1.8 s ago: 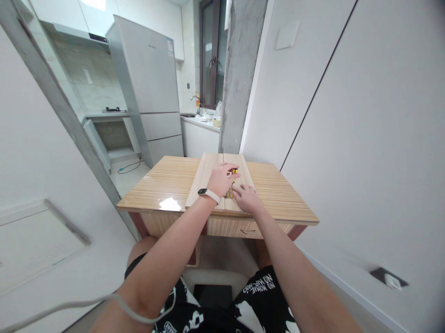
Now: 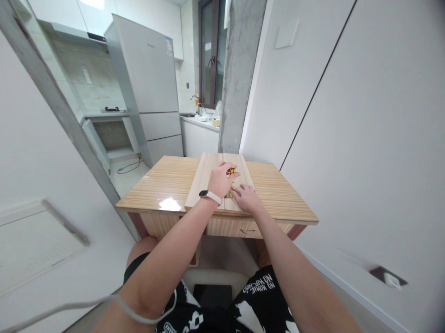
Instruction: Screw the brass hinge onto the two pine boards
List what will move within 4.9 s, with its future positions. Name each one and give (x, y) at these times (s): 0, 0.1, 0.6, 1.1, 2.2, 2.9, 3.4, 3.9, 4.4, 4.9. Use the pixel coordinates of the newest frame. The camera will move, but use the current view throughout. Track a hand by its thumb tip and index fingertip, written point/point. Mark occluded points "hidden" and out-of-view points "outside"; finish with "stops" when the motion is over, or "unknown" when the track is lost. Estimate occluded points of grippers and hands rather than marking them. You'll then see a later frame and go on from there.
yellow and black screwdriver: (232, 172) (232, 172) (233, 173) (231, 172) (231, 173) (232, 173) (233, 173) (234, 173) (236, 176) (274, 195)
left hand: (239, 174)/(239, 168) (237, 173)/(238, 168) (238, 174)/(238, 169) (236, 173)/(237, 169) (238, 175)/(236, 169) (239, 176)/(237, 170) (237, 175)/(239, 168) (237, 175)/(239, 169) (243, 178)/(240, 175) (211, 187)/(212, 183)

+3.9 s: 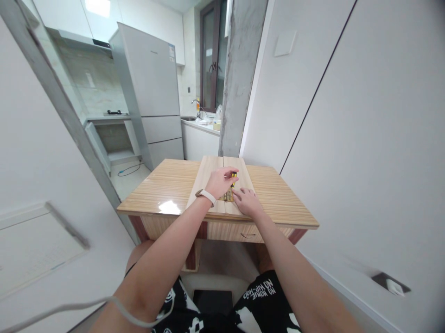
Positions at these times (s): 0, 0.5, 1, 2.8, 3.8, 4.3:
yellow and black screwdriver: (234, 177) (236, 180) (273, 199) hidden (281, 199) (281, 199)
two pine boards joined by a brass hinge: (224, 183) (224, 183) (224, 183) (224, 177) (233, 125) (237, 120)
left hand: (237, 179)/(239, 173) (243, 183)/(241, 179) (212, 190)/(213, 187) (208, 186)/(204, 185) (206, 153)/(198, 145) (212, 154)/(205, 148)
right hand: (234, 196)/(233, 191) (250, 178)/(241, 179) (271, 201)/(274, 197) (244, 185)/(245, 186) (260, 156)/(267, 149) (256, 157)/(266, 155)

